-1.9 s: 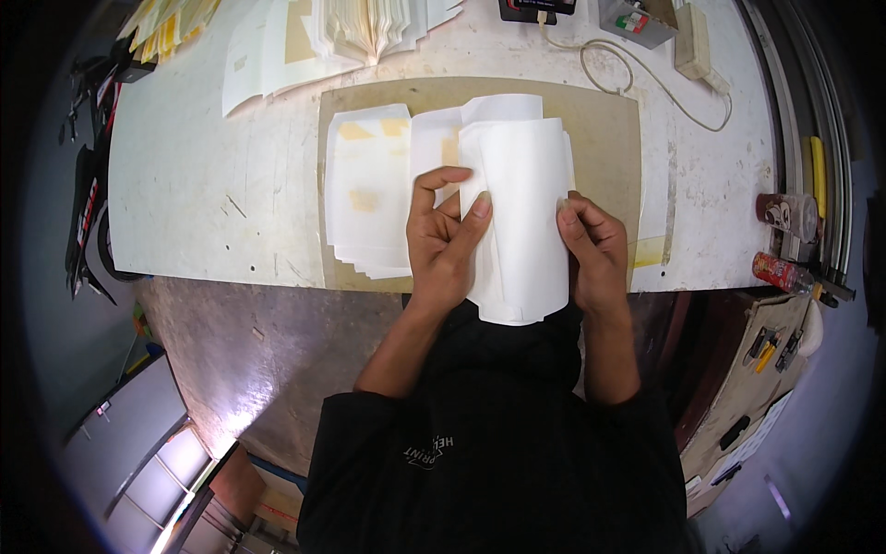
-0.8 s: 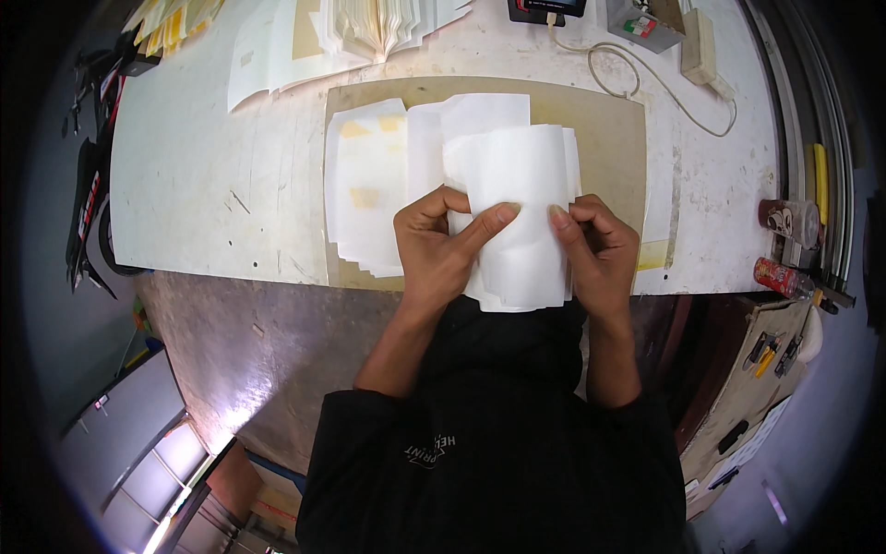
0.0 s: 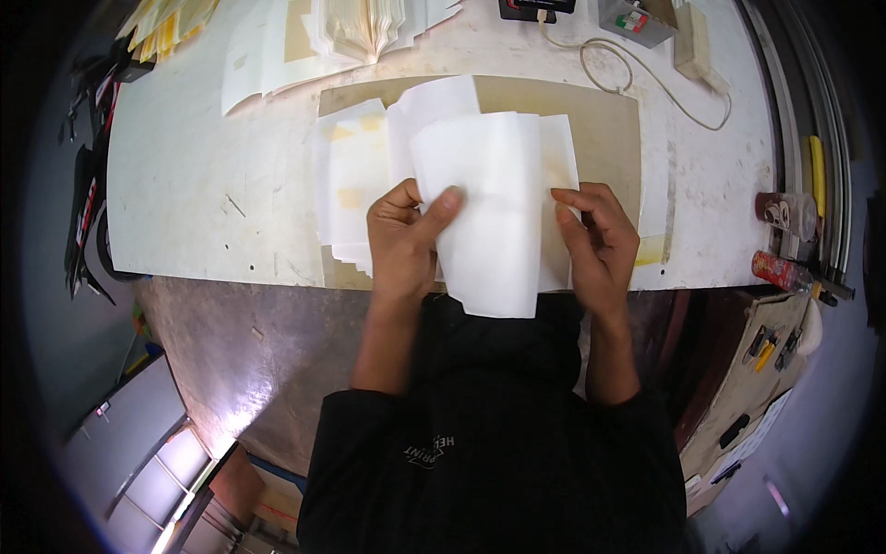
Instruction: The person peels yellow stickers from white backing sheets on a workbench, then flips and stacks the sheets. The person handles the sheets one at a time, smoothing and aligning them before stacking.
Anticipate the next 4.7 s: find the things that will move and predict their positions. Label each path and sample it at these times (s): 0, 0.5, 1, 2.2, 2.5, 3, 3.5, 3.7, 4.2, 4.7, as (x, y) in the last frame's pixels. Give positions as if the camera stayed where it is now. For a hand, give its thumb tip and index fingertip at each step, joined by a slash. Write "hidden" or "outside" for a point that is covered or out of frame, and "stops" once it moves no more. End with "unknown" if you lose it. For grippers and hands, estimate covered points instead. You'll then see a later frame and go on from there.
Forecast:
bunch of white backing sheets: (485, 208) (500, 207) (474, 209) (487, 208) (496, 209) (498, 212) (463, 208) (489, 207) (519, 213) (494, 209)
left hand: (452, 191)/(451, 192) (467, 197)/(466, 198) (448, 191)/(441, 194) (454, 189)/(456, 194) (463, 198)/(464, 209) (466, 201)/(468, 207) (438, 206)/(429, 183) (472, 204)/(452, 178) (492, 198)/(453, 168) (464, 181)/(436, 163)
right hand: (564, 211)/(557, 193) (530, 224)/(542, 208) (541, 211)/(553, 205) (536, 217)/(551, 212) (525, 225)/(541, 216) (526, 223)/(541, 219) (567, 194)/(568, 193) (542, 218)/(547, 199) (558, 212)/(551, 215) (552, 217)/(551, 199)

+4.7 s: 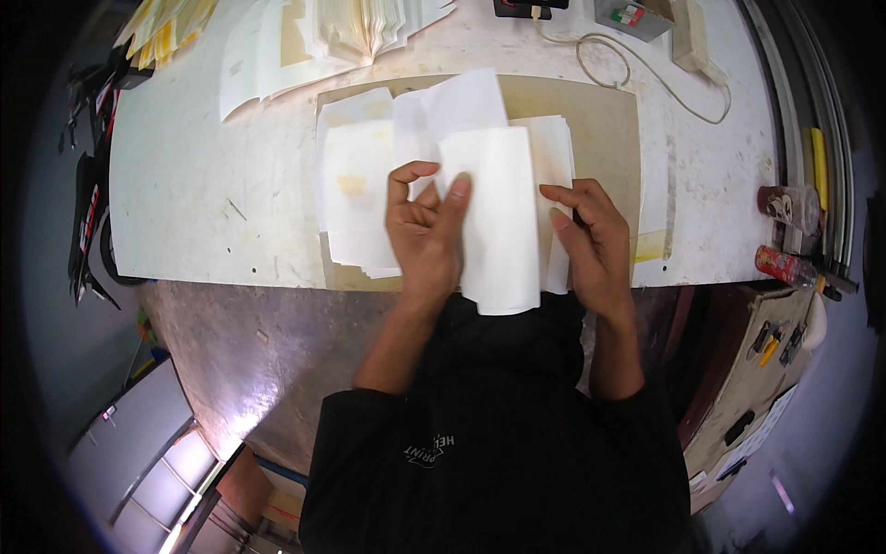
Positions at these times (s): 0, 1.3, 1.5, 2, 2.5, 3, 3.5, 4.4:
bunch of white backing sheets: (493, 208) (510, 209) (511, 209) (508, 209) (504, 209) (475, 207) (507, 207) (519, 210)
left hand: (462, 180)/(434, 162) (502, 198)/(498, 204) (488, 199)/(488, 205) (488, 203)/(493, 202) (498, 194)/(493, 207) (436, 182)/(451, 197) (460, 193)/(484, 196) (490, 209)/(486, 179)
right hand: (552, 215)/(550, 197) (544, 213)/(547, 198) (549, 210)/(550, 202) (539, 207)/(547, 198) (538, 210)/(543, 205) (551, 204)/(557, 210) (534, 219)/(543, 198) (542, 206)/(544, 190)

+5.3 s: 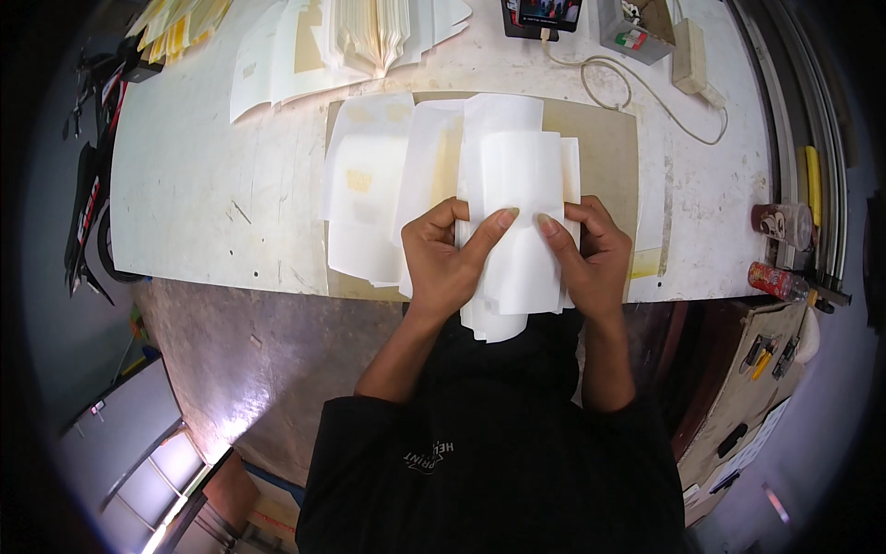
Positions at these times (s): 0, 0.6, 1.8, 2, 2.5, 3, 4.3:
bunch of white backing sheets: (515, 222) (519, 223) (520, 222) (521, 222) (457, 212) (512, 218) (512, 223)
left hand: (503, 209)/(500, 219) (482, 198)/(506, 216) (483, 200)/(503, 221) (486, 197)/(507, 218) (410, 182)/(429, 210) (473, 198)/(497, 217) (478, 217)/(485, 209)
right hand: (542, 224)/(547, 208) (546, 222)/(543, 210) (540, 225)/(540, 207) (540, 224)/(539, 208) (564, 206)/(563, 209) (535, 232)/(539, 208) (531, 232)/(536, 214)

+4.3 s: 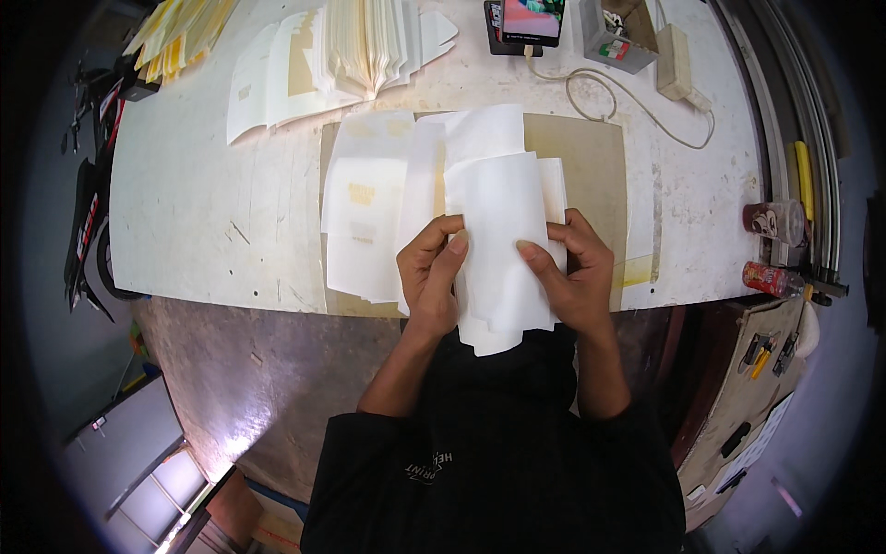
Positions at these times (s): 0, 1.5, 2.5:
bunch of white backing sheets: (501, 238) (443, 228) (501, 229)
left hand: (469, 234)/(475, 226) (422, 219)/(411, 194) (500, 263)/(472, 224)
right hand: (520, 246)/(525, 229) (546, 231)/(571, 199) (494, 325)/(555, 273)

